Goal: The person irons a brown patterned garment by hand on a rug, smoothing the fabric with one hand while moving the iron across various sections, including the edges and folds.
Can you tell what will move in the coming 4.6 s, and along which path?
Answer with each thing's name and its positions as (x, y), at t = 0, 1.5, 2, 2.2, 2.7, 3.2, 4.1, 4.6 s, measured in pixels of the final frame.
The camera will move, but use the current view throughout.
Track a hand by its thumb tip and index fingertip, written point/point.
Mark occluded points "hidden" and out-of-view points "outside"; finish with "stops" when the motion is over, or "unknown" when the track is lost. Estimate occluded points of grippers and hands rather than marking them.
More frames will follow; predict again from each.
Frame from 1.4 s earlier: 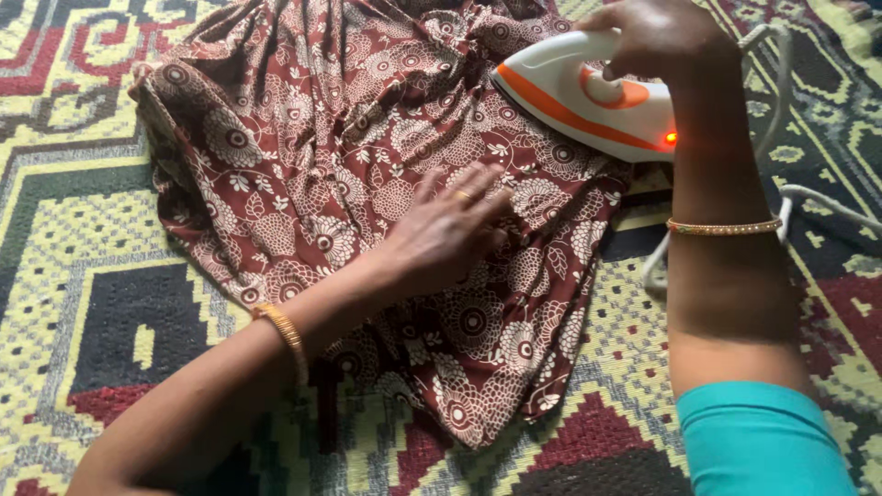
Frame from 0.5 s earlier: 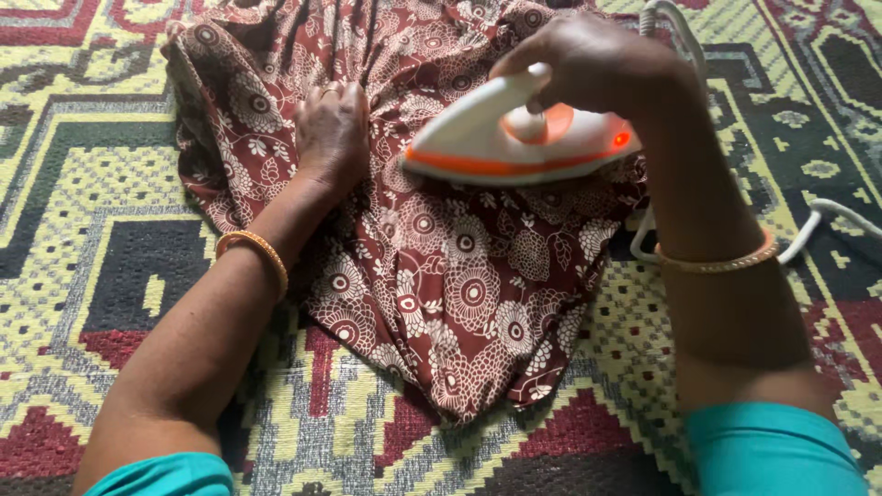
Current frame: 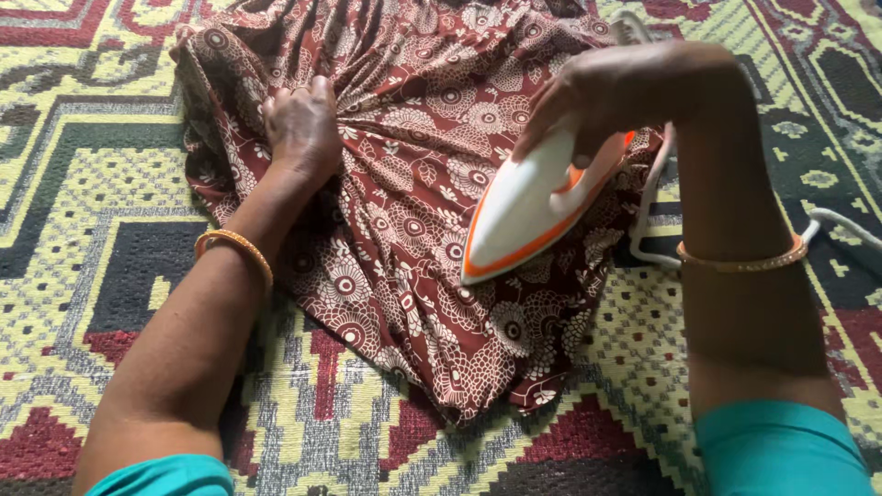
white and orange electric iron: (544, 200) (504, 154) (601, 127) (521, 176) (606, 203) (570, 251) (668, 108) (585, 167)
brown floral patterned garment: (407, 186) (410, 209) (412, 179) (407, 179) (421, 180) (436, 188) (426, 180) (430, 181)
left hand: (320, 106)/(325, 109) (312, 118)/(320, 103) (308, 118)/(320, 105) (309, 123)/(321, 106) (349, 107)/(345, 100) (442, 156)/(444, 121) (404, 137)/(392, 101) (403, 139)/(392, 102)
right hand: (564, 169)/(510, 147) (517, 130)/(478, 99) (617, 104)/(588, 69) (532, 151)/(493, 134) (622, 197)/(590, 176) (598, 231)/(543, 207) (668, 61)/(677, 22) (584, 134)/(558, 94)

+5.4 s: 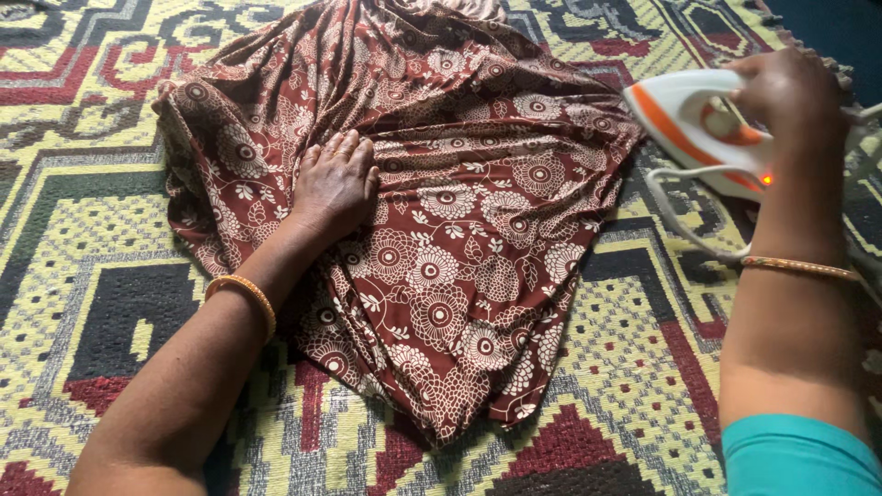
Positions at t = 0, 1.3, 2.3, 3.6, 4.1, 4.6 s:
white and orange electric iron: (706, 131) (763, 117) (763, 117) (710, 118) (482, 245) (396, 117)
brown floral patterned garment: (407, 207) (413, 224) (414, 225) (411, 224) (398, 215) (393, 227)
left hand: (375, 169)/(363, 136) (326, 450)/(355, 420) (287, 245)/(276, 224) (463, 389)/(501, 350) (494, 471)/(513, 371) (498, 471)/(519, 366)
right hand: (730, 98)/(734, 77) (698, 206)/(702, 208) (721, 138)/(738, 122) (725, 111)/(758, 69) (496, 218)/(493, 192) (418, 102)/(422, 72)

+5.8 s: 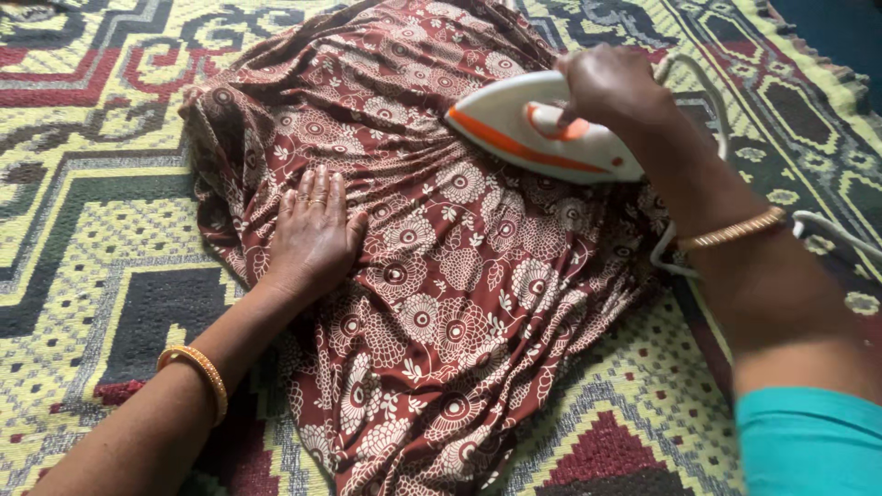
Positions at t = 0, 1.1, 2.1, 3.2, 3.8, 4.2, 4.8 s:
white and orange electric iron: (544, 131) (455, 161) (629, 208) (693, 136) (761, 143) stops
brown floral patterned garment: (420, 234) (422, 247) (427, 238) (427, 235) (435, 220) (443, 222) (424, 257)
left hand: (360, 212)/(331, 175) (330, 200)/(306, 165) (325, 200)/(304, 166) (328, 202)/(307, 167) (470, 376)/(516, 322) (425, 417)/(434, 420) (319, 463)/(357, 402)
right hand: (559, 129)/(567, 91) (473, 150)/(475, 118) (643, 202)/(656, 177) (702, 136)/(731, 99) (710, 235)/(709, 183) (695, 241)/(701, 206) (629, 213)/(625, 190)

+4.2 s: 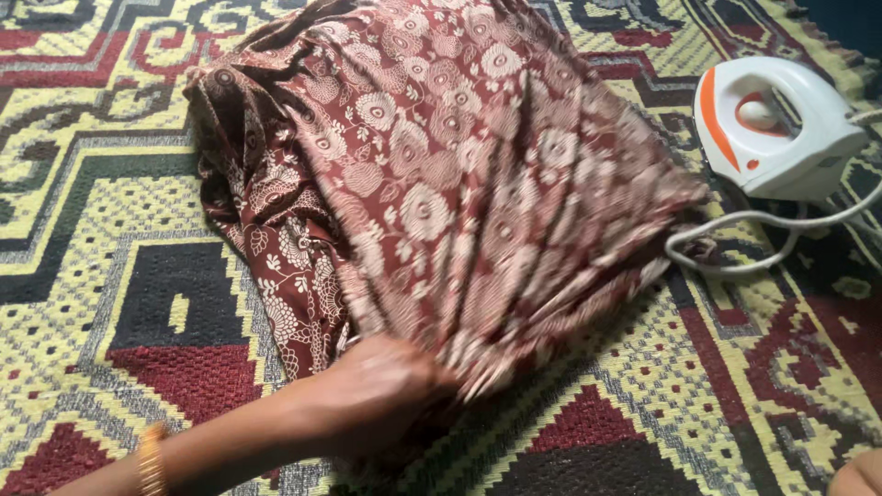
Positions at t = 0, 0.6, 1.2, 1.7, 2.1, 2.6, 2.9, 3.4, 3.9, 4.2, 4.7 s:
brown floral patterned garment: (441, 207) (422, 241) (416, 249) (418, 249) (432, 240) (427, 212) (430, 224) (449, 230) (442, 250) (447, 259) (448, 242)
left hand: (422, 396)/(431, 400) (318, 439)/(355, 381) (264, 264)/(274, 262) (247, 281)/(259, 261) (171, 267)/(178, 256) (274, 73)/(271, 62) (285, 119)/(284, 113) (294, 81)/(284, 76) (374, 132)/(365, 106) (407, 159)/(394, 118) (405, 156)/(394, 116)
right hand: (696, 223)/(702, 188) (628, 196)/(624, 173) (617, 224)/(600, 210) (728, 264)/(714, 257) (745, 200)/(737, 202) (585, 72)/(580, 60) (577, 91)/(579, 75) (636, 76)/(629, 56) (564, 76)/(575, 42) (417, 185)/(416, 114) (582, 155)/(606, 101)

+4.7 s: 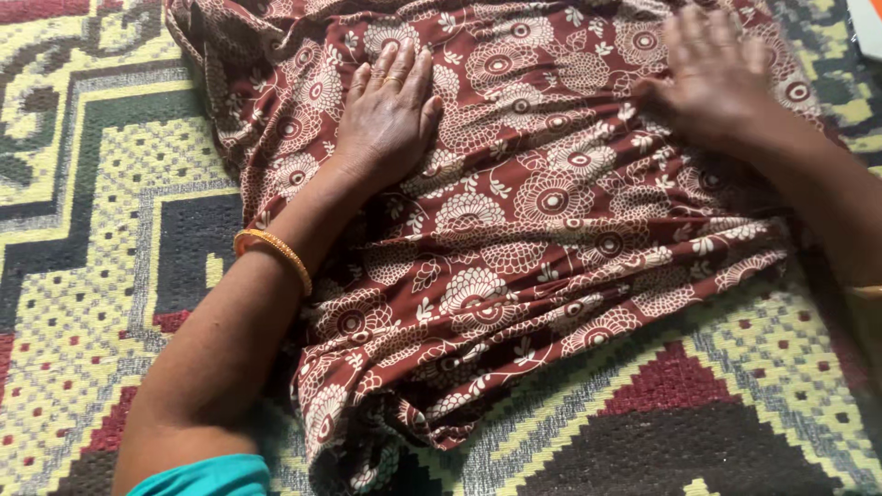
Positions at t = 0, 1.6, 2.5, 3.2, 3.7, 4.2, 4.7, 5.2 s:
white and orange electric iron: (870, 28) (875, 94) (782, 57) (729, 78) (729, 132) (668, 87) (689, 170) (636, 105)
left hand: (435, 97)/(421, 50) (391, 152)/(364, 101) (391, 137)/(364, 89) (392, 137)/(366, 94) (387, 132)/(360, 88) (419, 96)/(393, 49) (416, 102)/(400, 60) (414, 103)/(398, 63)
right hand: (641, 86)/(674, 17) outside (772, 17)/outside (723, 32)/outside (710, 99)/(712, 30) (651, 51)/(667, 3) (666, 136)/(691, 97) (625, 47)/(620, 7)

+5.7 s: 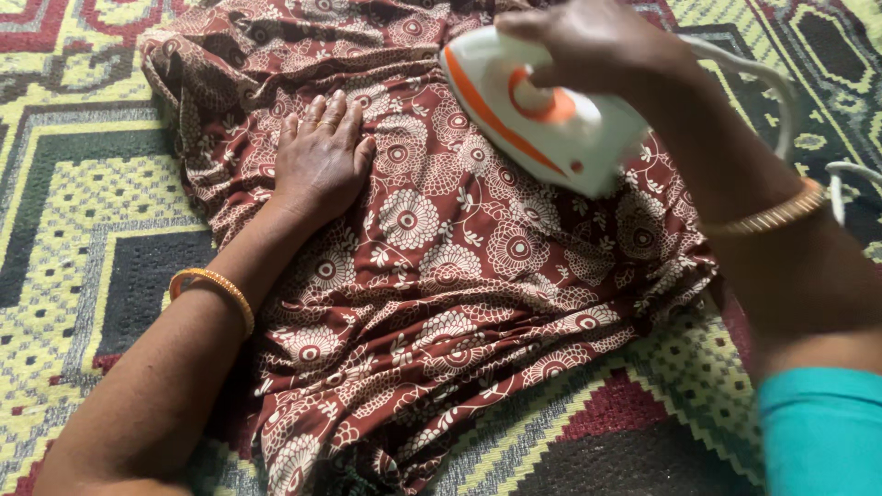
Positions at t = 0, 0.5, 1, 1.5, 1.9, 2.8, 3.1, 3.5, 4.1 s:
white and orange electric iron: (540, 110) (543, 200) (468, 81) (474, 237) (446, 163) (620, 240) (635, 151) (625, 71) (733, 184)
left hand: (368, 139)/(351, 99) (351, 130)/(331, 91) (309, 110)/(296, 81) (300, 107)/(286, 76) (290, 89)/(278, 72) (386, 153)/(359, 109) stops
right hand: (531, 77)/(511, 30) (544, 176)/(543, 151) (475, 77)/(460, 22) (476, 204)/(471, 188) (454, 131)/(444, 110) (621, 219)/(597, 194) (650, 134)/(644, 101) (626, 68)/(637, 23) (734, 169)/(742, 135)

